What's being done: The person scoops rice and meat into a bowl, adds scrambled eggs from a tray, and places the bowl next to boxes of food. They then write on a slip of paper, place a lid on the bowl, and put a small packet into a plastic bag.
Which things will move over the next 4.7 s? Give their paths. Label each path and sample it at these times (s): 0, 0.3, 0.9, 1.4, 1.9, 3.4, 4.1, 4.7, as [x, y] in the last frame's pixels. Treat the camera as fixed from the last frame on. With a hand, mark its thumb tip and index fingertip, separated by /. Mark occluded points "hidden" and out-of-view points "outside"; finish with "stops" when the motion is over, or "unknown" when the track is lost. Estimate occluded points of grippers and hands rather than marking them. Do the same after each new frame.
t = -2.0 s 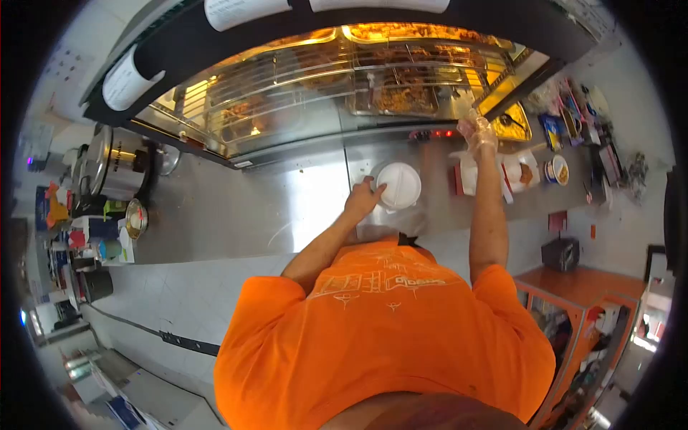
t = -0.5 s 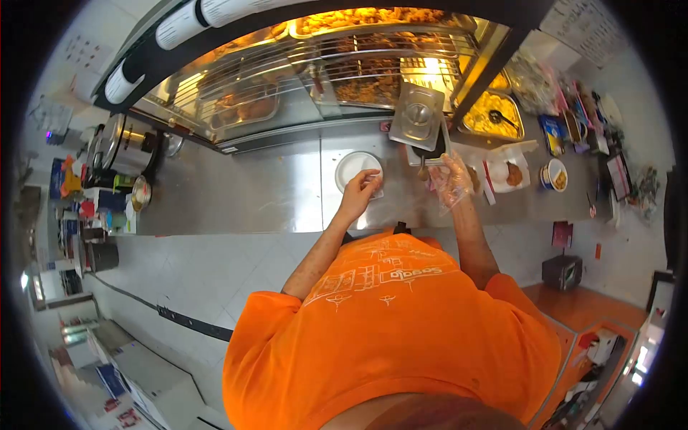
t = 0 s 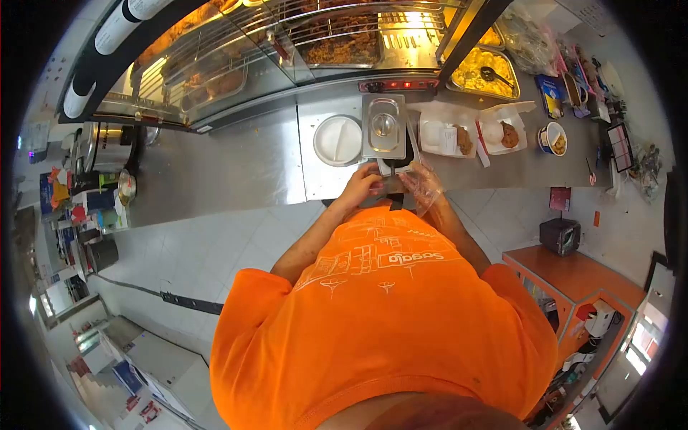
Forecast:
steel pan lid: [384, 126] [391, 134] [281, 161] stops
black meat serving spoon: [392, 172] [387, 164] [387, 164] [387, 164] [405, 145] [426, 147] [425, 134] [366, 133]
left hand: [377, 175]/[380, 166] [377, 185]/[380, 176] [299, 214]/[303, 207] [348, 198]/[354, 196] [389, 178]/[388, 175] [368, 187]/[361, 165] [362, 199]/[352, 181] [342, 215]/[331, 208]
right hand: [414, 164]/[415, 155] [420, 151]/[425, 142] [289, 158]/[295, 155] [380, 151]/[372, 142] [404, 153]/[397, 143] [433, 144]/[433, 145] [434, 131]/[430, 131] [362, 131]/[360, 122]

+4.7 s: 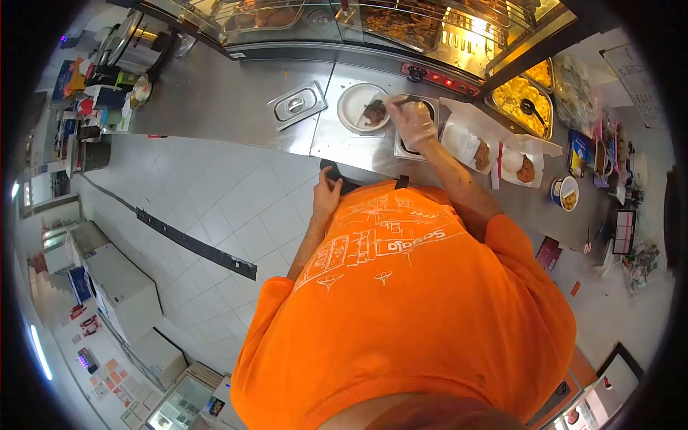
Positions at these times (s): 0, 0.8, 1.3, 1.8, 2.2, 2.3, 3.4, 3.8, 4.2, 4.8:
black meat serving spoon: [396, 104] [389, 114] [392, 118] [433, 121] [432, 122] [436, 120] [387, 109] [383, 111] [388, 109] [428, 120]
left hand: [340, 180]/[331, 169] [351, 125]/[346, 120] [349, 124]/[345, 121] [389, 149]/[392, 156] [405, 154]/[405, 160] [406, 156]/[406, 162] [347, 122]/[342, 117] [349, 122]/[343, 116] [349, 123]/[344, 117] [349, 135]/[347, 134]
right hand: [392, 102]/[393, 93] [385, 123]/[381, 114] [386, 118]/[387, 117] [431, 126]/[432, 122] [420, 123]/[429, 128] [424, 119]/[428, 124] [391, 117]/[388, 110] [384, 118]/[382, 114] [384, 120]/[384, 116] [422, 124]/[433, 131]

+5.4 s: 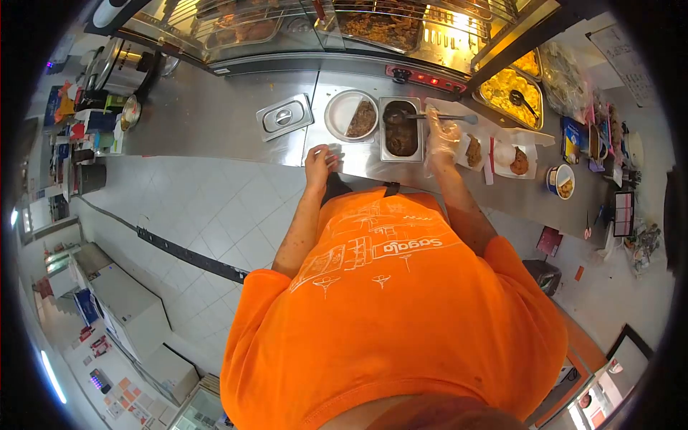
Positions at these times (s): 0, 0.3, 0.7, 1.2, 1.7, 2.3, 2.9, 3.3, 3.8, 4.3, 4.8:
small steel pan of meat: [401, 129] [401, 129] [401, 129] [402, 127] [419, 102] [460, 91] [466, 32] [448, 18] hidden hidden hidden
steel pan lid: [284, 117] [284, 117] [284, 117] [287, 112] [287, 117] [452, 78] [467, 25] [452, 8] hidden hidden hidden
black meat serving spoon: [428, 116] [381, 118] [395, 127] [398, 140] [426, 127] hidden hidden [455, 31] hidden hidden hidden
white divided bowl for meat and egg: [353, 115] [353, 115] [353, 115] [353, 115] [353, 115] [353, 115] [353, 115] [354, 115] [404, 123] [545, 205] [562, 169]
sliding glass warmer door: [258, 26] [258, 26] [258, 26] [258, 26] [258, 26] [258, 26] [253, 7] [291, 12] [381, 13] [441, 18] [452, 19]
left hand: [326, 147]/[326, 146] [323, 131]/[324, 129] [316, 120]/[317, 118] [287, 116]/[284, 108] [281, 124]/[278, 118] [447, 77]/[431, 77] [360, 30]/[334, 14] [359, 27]/[337, 3] [443, 47]/[441, 15] [501, 71]/[495, 38] [509, 100]/[501, 87]
right hand: [427, 113]/[428, 124] [373, 122]/[377, 117] [409, 143]/[411, 129] [418, 151]/[422, 144] [452, 133]/[450, 120] [462, 111]/[459, 96] [476, 60]/[467, 53] [371, 129]/[375, 129] [432, 140]/[424, 142] [545, 221]/[539, 219] [579, 166]/[579, 167]

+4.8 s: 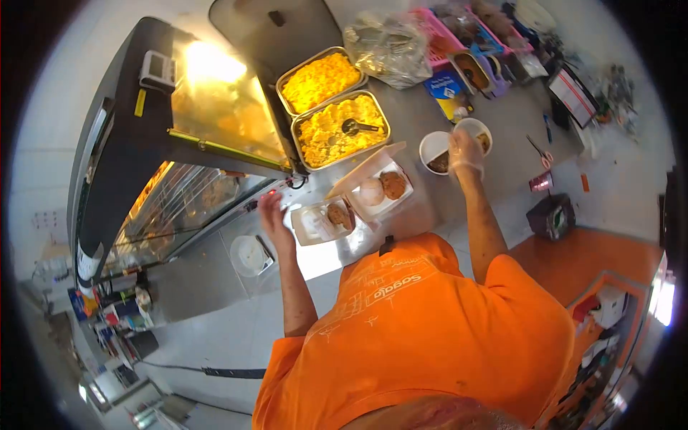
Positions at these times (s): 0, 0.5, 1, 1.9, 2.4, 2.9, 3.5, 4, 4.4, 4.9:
black egg serving spoon: [357, 127] [350, 130] [337, 109] [425, 113] [443, 136] [445, 132] [434, 131] [369, 127] [431, 119] [439, 140]
left hand: [277, 201]/[270, 192] [307, 155]/[317, 150] [313, 145]/[325, 141] [301, 206]/[285, 200] [298, 207]/[304, 197] [309, 190]/[317, 182] [295, 181]/[305, 176] [287, 183]/[296, 174] [283, 207]/[295, 197] [296, 215]/[308, 206]
right hand: [444, 136]/[449, 134] [354, 130]/[358, 122] [336, 117]/[340, 102] [408, 113]/[413, 116] [444, 149]/[450, 128] [443, 146]/[447, 131] [435, 140]/[436, 128] [364, 134]/[368, 122] [417, 123]/[419, 116] [445, 149]/[440, 127]

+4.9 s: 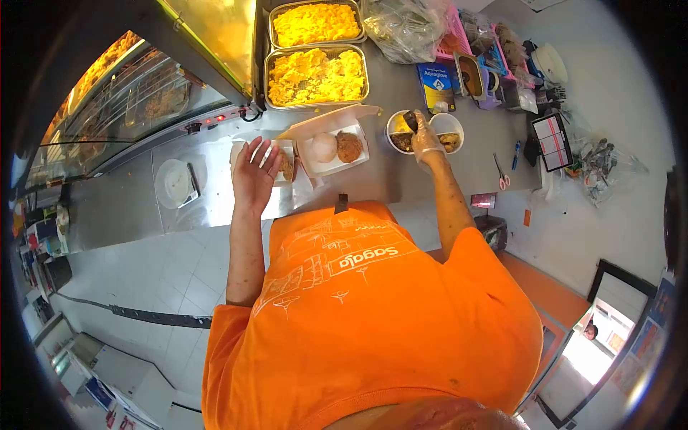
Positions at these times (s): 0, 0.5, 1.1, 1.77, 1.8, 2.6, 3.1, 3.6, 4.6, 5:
black egg serving spoon: [413, 123] [403, 119] [349, 78] [352, 83] stops
printed paper order slip: hidden hidden hidden hidden hidden hidden [261, 189] [408, 173] [386, 167] [393, 165]
left hand: [244, 145]/[260, 139] [242, 157]/[256, 152] [181, 173]/[192, 159] unknown
right hand: [418, 132]/[422, 110] [408, 128]/[414, 119] [345, 86]/[351, 77] [326, 129]/[329, 114] [321, 132]/[324, 117] [315, 173]/[323, 158] [411, 214]/[418, 207] [462, 135]/[463, 132] [417, 144]/[418, 151] [425, 141]/[431, 150]

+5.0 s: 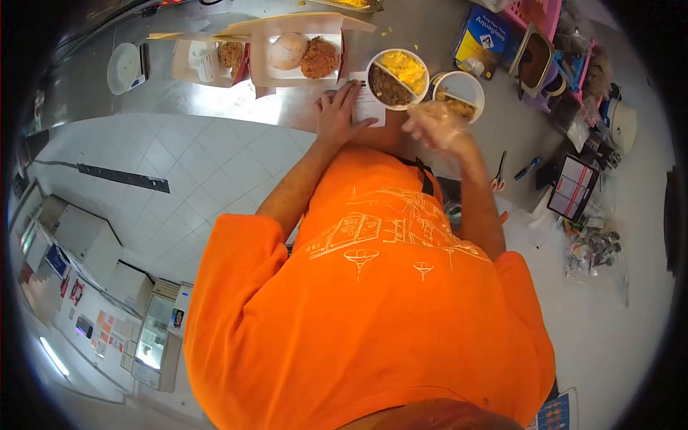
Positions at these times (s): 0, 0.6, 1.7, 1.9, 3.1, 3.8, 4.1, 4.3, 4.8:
printed paper order slip: [368, 103] [370, 102] [370, 107] [370, 106] [380, 113] [376, 111] [373, 108] [372, 108] [375, 115]
small packet of greens: hidden hidden [485, 86] [460, 94] [458, 87] [458, 87] hidden hidden hidden
small packet of dark sauce: hidden hidden hidden hidden [564, 53] [490, 89] [456, 81] [457, 81] [451, 81]
left hand: [373, 119]/[359, 85] [365, 122]/[356, 98] [366, 125]/[356, 100] [365, 126]/[356, 100] [377, 124]/[362, 108] [380, 128]/[359, 113] stops
right hand: [420, 98]/[422, 113] [537, 25]/[539, 21] [505, 85]/[495, 71] [471, 94]/[465, 87] [579, 68]/[575, 60] [528, 102]/[532, 94] [481, 93]/[481, 85] [474, 101]/[471, 91] [617, 143]/[615, 139]

